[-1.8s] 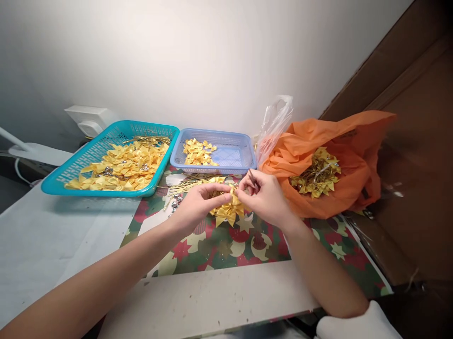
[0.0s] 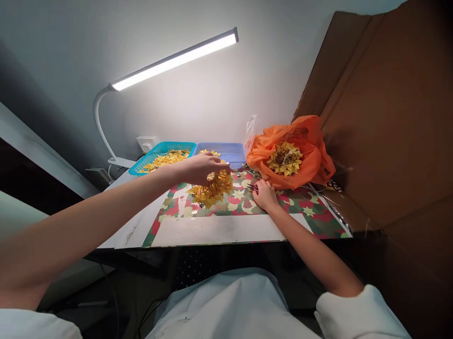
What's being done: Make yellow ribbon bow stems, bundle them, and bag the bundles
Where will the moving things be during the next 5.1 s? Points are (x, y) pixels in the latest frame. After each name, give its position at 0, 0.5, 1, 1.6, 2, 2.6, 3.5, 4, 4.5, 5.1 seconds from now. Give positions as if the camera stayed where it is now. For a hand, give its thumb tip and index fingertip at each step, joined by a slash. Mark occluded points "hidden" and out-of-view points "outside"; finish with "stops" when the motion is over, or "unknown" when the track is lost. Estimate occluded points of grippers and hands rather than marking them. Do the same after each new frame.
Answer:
bunch of yellow ribbon bows with gold ties: (212, 186) (208, 175) (212, 191) (220, 199) (220, 198) (220, 197) (222, 193) stops
left hand: (209, 180)/(229, 175) (202, 170)/(226, 162) (202, 185)/(227, 174) (211, 191)/(234, 176) (213, 189)/(234, 180) (214, 187)/(225, 187) (210, 186)/(208, 191) (215, 188)/(209, 193) stops
right hand: (256, 190)/(254, 188) (253, 191)/(253, 187) (245, 190)/(243, 185) (226, 188)/(227, 188) (223, 195)/(228, 195) (228, 190)/(232, 196) (240, 184)/(243, 190) (236, 193)/(243, 188) (241, 189)/(244, 189) (253, 192)/(243, 183)

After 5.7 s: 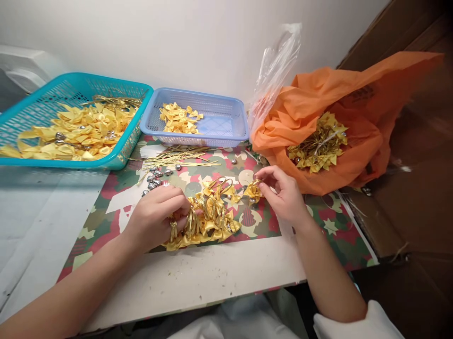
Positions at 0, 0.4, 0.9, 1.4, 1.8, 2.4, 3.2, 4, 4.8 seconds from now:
left hand: (187, 204)/(179, 220) (182, 206)/(179, 220) (182, 207)/(177, 221) (182, 209)/(181, 221) (179, 210)/(181, 222) (181, 210)/(181, 223) (180, 210)/(181, 221) (187, 209)/(182, 222) (195, 206)/(193, 208)
right hand: (261, 185)/(255, 179) (280, 195)/(288, 195) (266, 190)/(269, 185) (242, 185)/(240, 181) (240, 189)/(239, 192) (233, 188)/(225, 192) (263, 182)/(265, 178) (236, 188)/(243, 192) (260, 247)/(258, 249)

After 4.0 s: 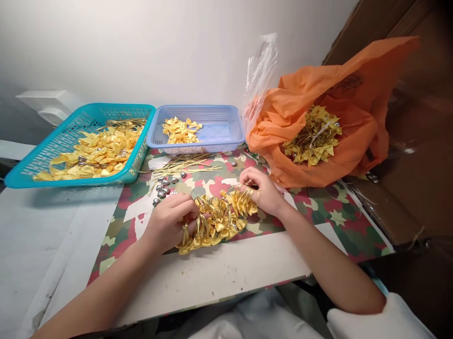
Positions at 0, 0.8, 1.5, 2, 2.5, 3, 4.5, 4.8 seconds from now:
left hand: (194, 211)/(189, 223) (200, 208)/(199, 209) (194, 211)/(201, 207) stops
right hand: (237, 187)/(244, 191) (263, 241)/(262, 242) (239, 224)/(242, 221) (247, 218)/(245, 212) (252, 206)/(240, 208) (235, 222)/(240, 222) (234, 199)/(237, 192) (240, 210)/(249, 215)

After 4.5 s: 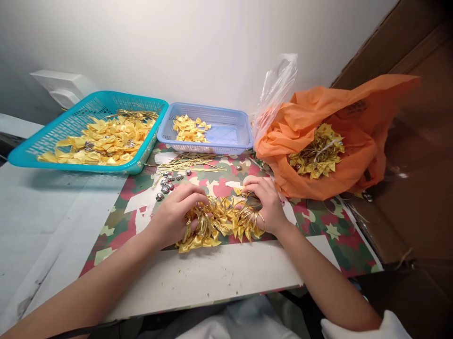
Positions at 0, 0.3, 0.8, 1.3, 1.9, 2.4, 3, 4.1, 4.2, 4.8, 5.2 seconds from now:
right hand: (238, 202)/(242, 195) (246, 213)/(254, 219) (261, 200)/(260, 193) (250, 191)/(246, 187) (248, 191)/(245, 196) (259, 194)/(256, 198) (257, 193)/(253, 195) (246, 201)/(247, 194) (240, 209)/(234, 196) (241, 204)/(239, 203) (262, 194)/(261, 194)

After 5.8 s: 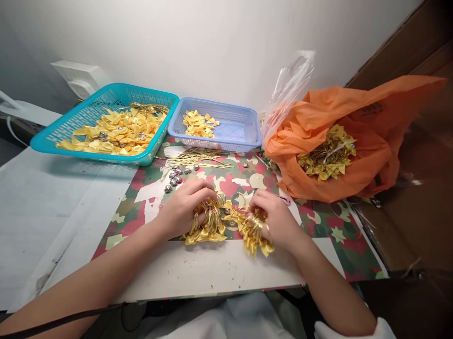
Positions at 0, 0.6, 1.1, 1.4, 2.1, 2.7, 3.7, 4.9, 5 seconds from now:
bunch of yellow ribbon bows with gold ties: (225, 224) (221, 218) (219, 218) (216, 218) (215, 218) (232, 209) (216, 227) (217, 231) (217, 231)
left hand: (202, 205)/(215, 202) (198, 207)/(214, 202) (197, 208)/(214, 202) (196, 209)/(211, 205) (196, 207)/(207, 199) (206, 198)/(214, 201) (222, 213)/(216, 205) (225, 214)/(218, 207) (225, 215)/(218, 207)
right hand: (255, 218)/(253, 218) (251, 197)/(237, 195) (238, 194)/(227, 198) (227, 194)/(211, 199) (220, 194)/(218, 199) (255, 192)/(260, 185) (229, 207)/(219, 215) (223, 209)/(212, 216) (223, 210)/(211, 215)

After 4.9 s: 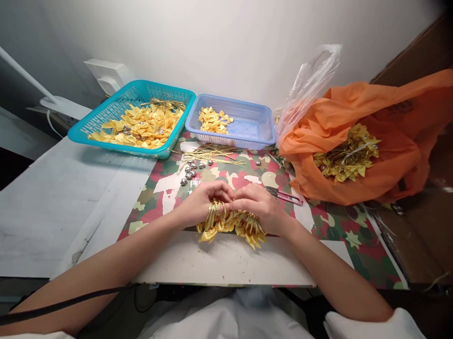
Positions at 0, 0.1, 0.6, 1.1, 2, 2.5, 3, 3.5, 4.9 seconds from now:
bunch of yellow ribbon bows with gold ties: (231, 224) (231, 224) (231, 225) (231, 228) (231, 230) (230, 231) (227, 234) (229, 232) (234, 222)
left hand: (240, 208)/(232, 201) (239, 209)/(232, 201) (240, 211)/(231, 202) (237, 212)/(230, 203) (231, 212)/(230, 203) (234, 211)/(230, 205) (234, 209)/(236, 199) (239, 207)/(244, 200) (387, 206)/(376, 208)
right hand: (237, 204)/(226, 209) (237, 204)/(225, 209) (236, 205)/(219, 209) (233, 208)/(215, 209) (232, 209)/(214, 211) (232, 209)/(211, 212) (225, 211)/(214, 214) (229, 210)/(217, 209) (241, 201)/(233, 207)

